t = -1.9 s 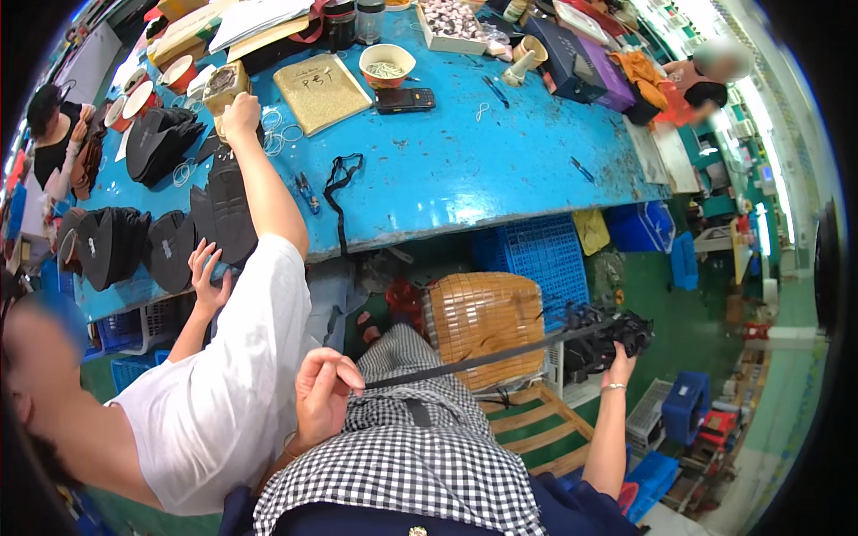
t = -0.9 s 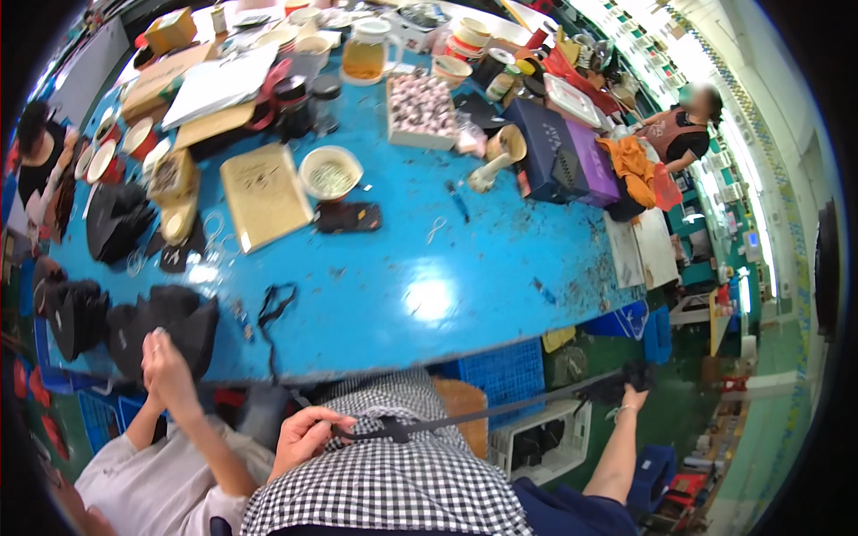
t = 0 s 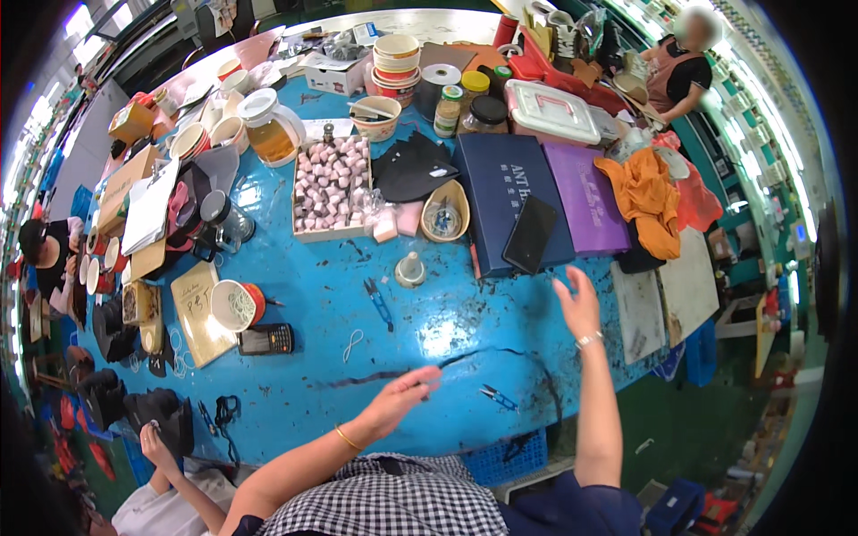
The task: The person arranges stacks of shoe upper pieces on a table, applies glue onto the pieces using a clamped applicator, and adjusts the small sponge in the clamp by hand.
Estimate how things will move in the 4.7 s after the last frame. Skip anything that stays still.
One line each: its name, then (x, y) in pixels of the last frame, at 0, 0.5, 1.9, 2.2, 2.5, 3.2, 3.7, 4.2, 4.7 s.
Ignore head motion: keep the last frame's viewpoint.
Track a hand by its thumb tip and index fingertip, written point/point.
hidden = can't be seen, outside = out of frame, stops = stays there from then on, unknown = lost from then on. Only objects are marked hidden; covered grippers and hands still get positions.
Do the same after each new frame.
long black fabric strap: (496, 350) (481, 364) (527, 350) (533, 340) stops
short black fabric strip: (349, 382) (395, 375) (334, 442) (319, 458) (318, 457) hidden hidden hidden hidden
black smartphone: (531, 234) (522, 217) (527, 230) stops
left hand: (424, 384)/(434, 367) (391, 397)/(399, 394) (339, 418)/(344, 423) (341, 405)/(348, 422) (345, 401)/(352, 418) (272, 429)/(283, 425) (119, 361)/(123, 352) (108, 361)/(118, 362) (111, 341)/(122, 342)
right hand: (556, 284)/(570, 268) (512, 244)/(548, 214) (542, 322)/(542, 320) (426, 384)/(426, 381) (403, 395)/(403, 392) (263, 402)/(263, 402) (212, 379)/(212, 380) (237, 378)/(239, 378) (236, 379)/(240, 381)

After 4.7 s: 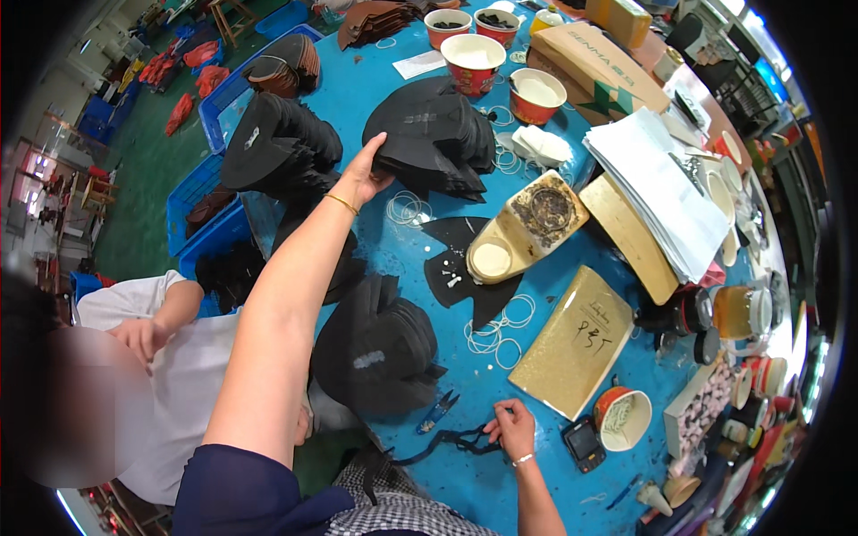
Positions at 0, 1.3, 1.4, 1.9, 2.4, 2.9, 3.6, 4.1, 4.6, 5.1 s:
stack of black shoe uppers: (429, 134) (386, 104) (387, 104) (542, 465) outside outside outside stops
left hand: (387, 131)/(387, 144) (317, 122)/(338, 120) (303, 124)/(331, 117) (486, 452)/(510, 434) outside/(546, 522) outside outside outside/(513, 529) outside/(489, 532) (197, 193)/(211, 184)
right hand: (498, 408)/(495, 408) (493, 404)/(490, 405) (492, 403)/(490, 402) outside/(624, 458) outside outside outside outside (532, 481)/(531, 477) (491, 395)/(486, 396)

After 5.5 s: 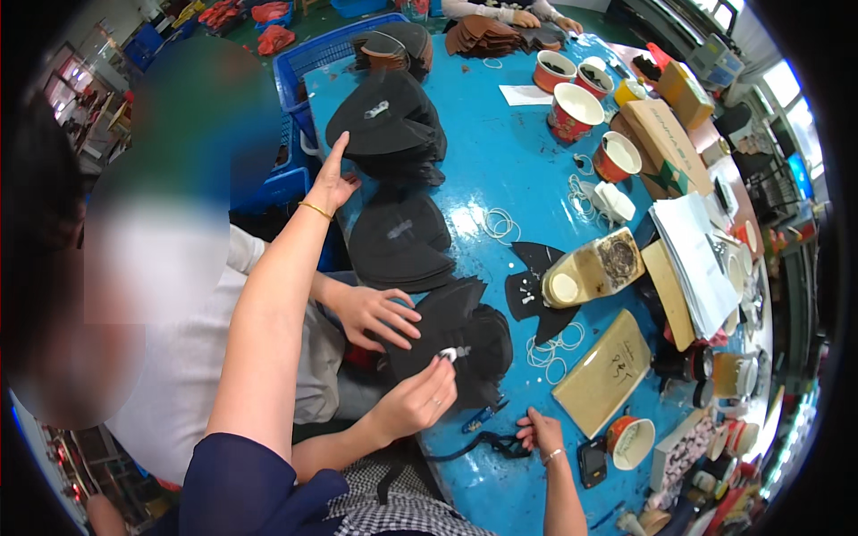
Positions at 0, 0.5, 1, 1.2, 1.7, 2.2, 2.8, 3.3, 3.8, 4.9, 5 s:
stack of black shoe uppers with white glue mark: (387, 126) (390, 122) (390, 127) (387, 126) (381, 145) (392, 128) (610, 440) outside outside outside outside
left hand: (349, 132)/(340, 149) (327, 123)/(350, 142) (352, 122)/(362, 133) (345, 119)/(357, 129) (335, 134)/(354, 134) (333, 132)/(357, 130) (584, 459)/(578, 404) outside/(535, 534) outside outside outside
right hand: (533, 408)/(522, 423) (533, 412)/(524, 428) (463, 136)/(463, 146) (450, 116)/(448, 135) (438, 121)/(425, 128) (466, 119)/(462, 119) (653, 403)/(642, 381) (557, 496)/(551, 480) outside outside outside

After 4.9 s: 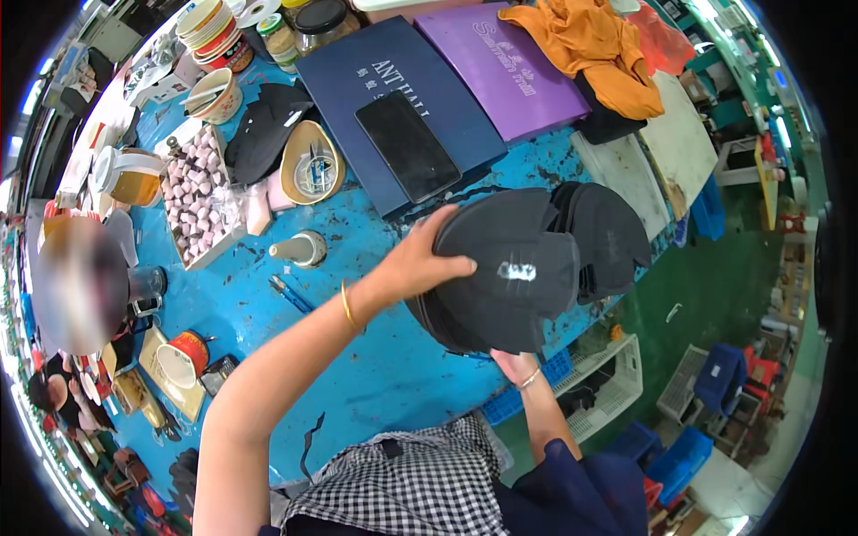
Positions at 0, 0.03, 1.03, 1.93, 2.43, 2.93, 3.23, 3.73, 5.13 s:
short black fabric strip: (310, 442) (310, 442) (310, 442) (310, 442) (310, 442) (329, 499) (322, 506) (316, 505) (307, 525)
stack of black shoe uppers with white glue mark: (499, 272) (499, 273) (477, 260) (477, 260) (477, 260) (477, 260) (477, 260) (477, 260) hidden
left hand: (466, 263)/(446, 209) (470, 259)/(454, 204) (405, 295)/(389, 262) (322, 447)/(306, 434) (321, 450)/(294, 437) (299, 475)/(285, 465) (287, 479)/(288, 472) (283, 475)/(293, 472) (275, 506)/(271, 496)
right hand: (505, 321)/(490, 308) (503, 321)/(489, 309) (638, 272)/(626, 276) (635, 259)/(619, 259) (382, 388)/(392, 390) (273, 407)/(285, 410) (272, 404)/(287, 410) (275, 405)/(290, 415) (212, 500)/(210, 507)

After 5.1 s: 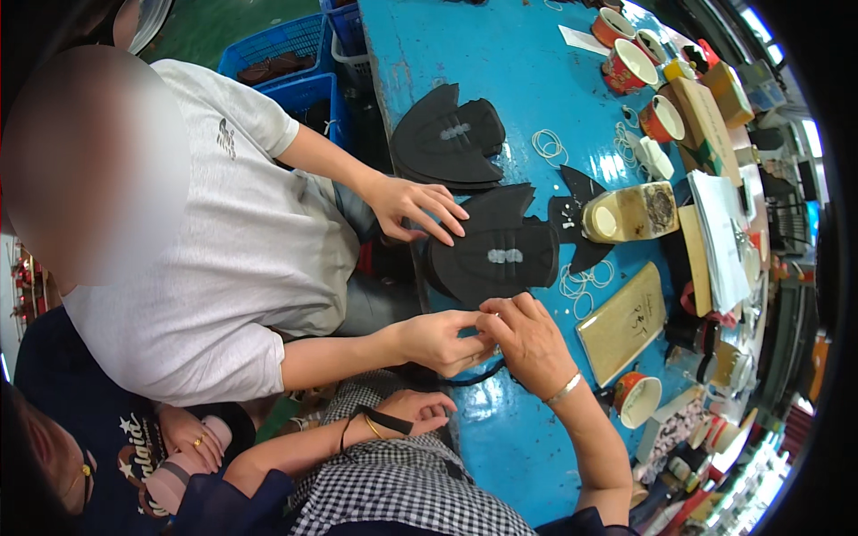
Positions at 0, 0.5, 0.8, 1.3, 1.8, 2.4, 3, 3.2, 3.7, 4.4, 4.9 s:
short black fabric strip: (369, 413) (377, 420) (342, 439) (378, 530) stops
small metal clamp: hidden (512, 341) (628, 397) (584, 454) (560, 458) (541, 451) (571, 500) (570, 509) (540, 492) (544, 452) (544, 456)
small white sponge: hidden hidden (599, 424) (549, 478) (524, 477) (508, 473) (508, 521) (512, 530) (516, 512) (524, 404) (506, 399)
left hand: (445, 422)/(453, 410) (457, 439)/(469, 426) (463, 453)/(477, 441) (474, 501)/(480, 485) (506, 503)/(537, 475) (502, 480)/(520, 485) (506, 533)/(535, 530) outside (527, 526)/(552, 519) (435, 386)/(427, 387) (489, 403)/(498, 386)
right hand: (500, 335)/(487, 318) (537, 349)/(531, 336) (633, 411)/(627, 385) (602, 479)/(590, 453) (573, 485)/(571, 469) (565, 469)/(568, 469) (581, 527)/(594, 510) outside/(595, 520) (570, 512)/(572, 502) (563, 456)/(560, 461) (557, 458)/(557, 462)

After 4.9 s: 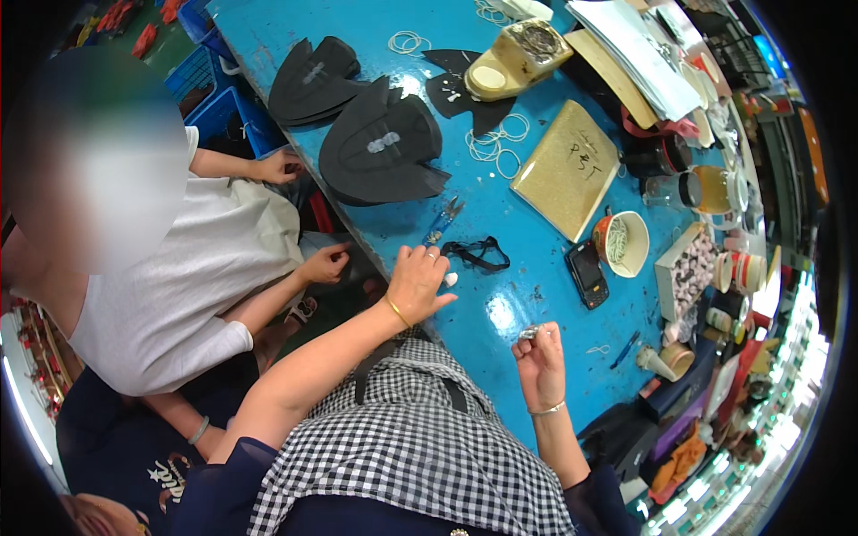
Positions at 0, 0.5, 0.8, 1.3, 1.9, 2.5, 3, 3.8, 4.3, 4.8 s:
small metal clamp: (532, 332) (547, 326) (520, 333) (480, 379) (441, 353) (441, 357) (447, 366) (431, 361) (430, 344) (382, 338)
small white sponge: (450, 279) (480, 344) (422, 416) (305, 414) (320, 422) (371, 383) (381, 387) (384, 378) (381, 358) (308, 351)
left hand: (450, 295)/(449, 273) (466, 362)/(469, 332) (429, 419)/(436, 386) (363, 419)/(367, 373) (368, 407)/(376, 372) (411, 392)/(389, 355) (414, 397)/(411, 367) (405, 369)/(403, 358) (402, 355)/(396, 341) (347, 365)/(331, 342)
right hand: (543, 329)/(545, 334) (559, 325)/(557, 328) (536, 330)/(527, 317) (490, 402)/(511, 351) (441, 371)/(473, 354) (442, 372)/(465, 354) (458, 368)/(473, 356) (442, 359)/(452, 354) (432, 349)/(448, 344) (383, 353)/(398, 340)

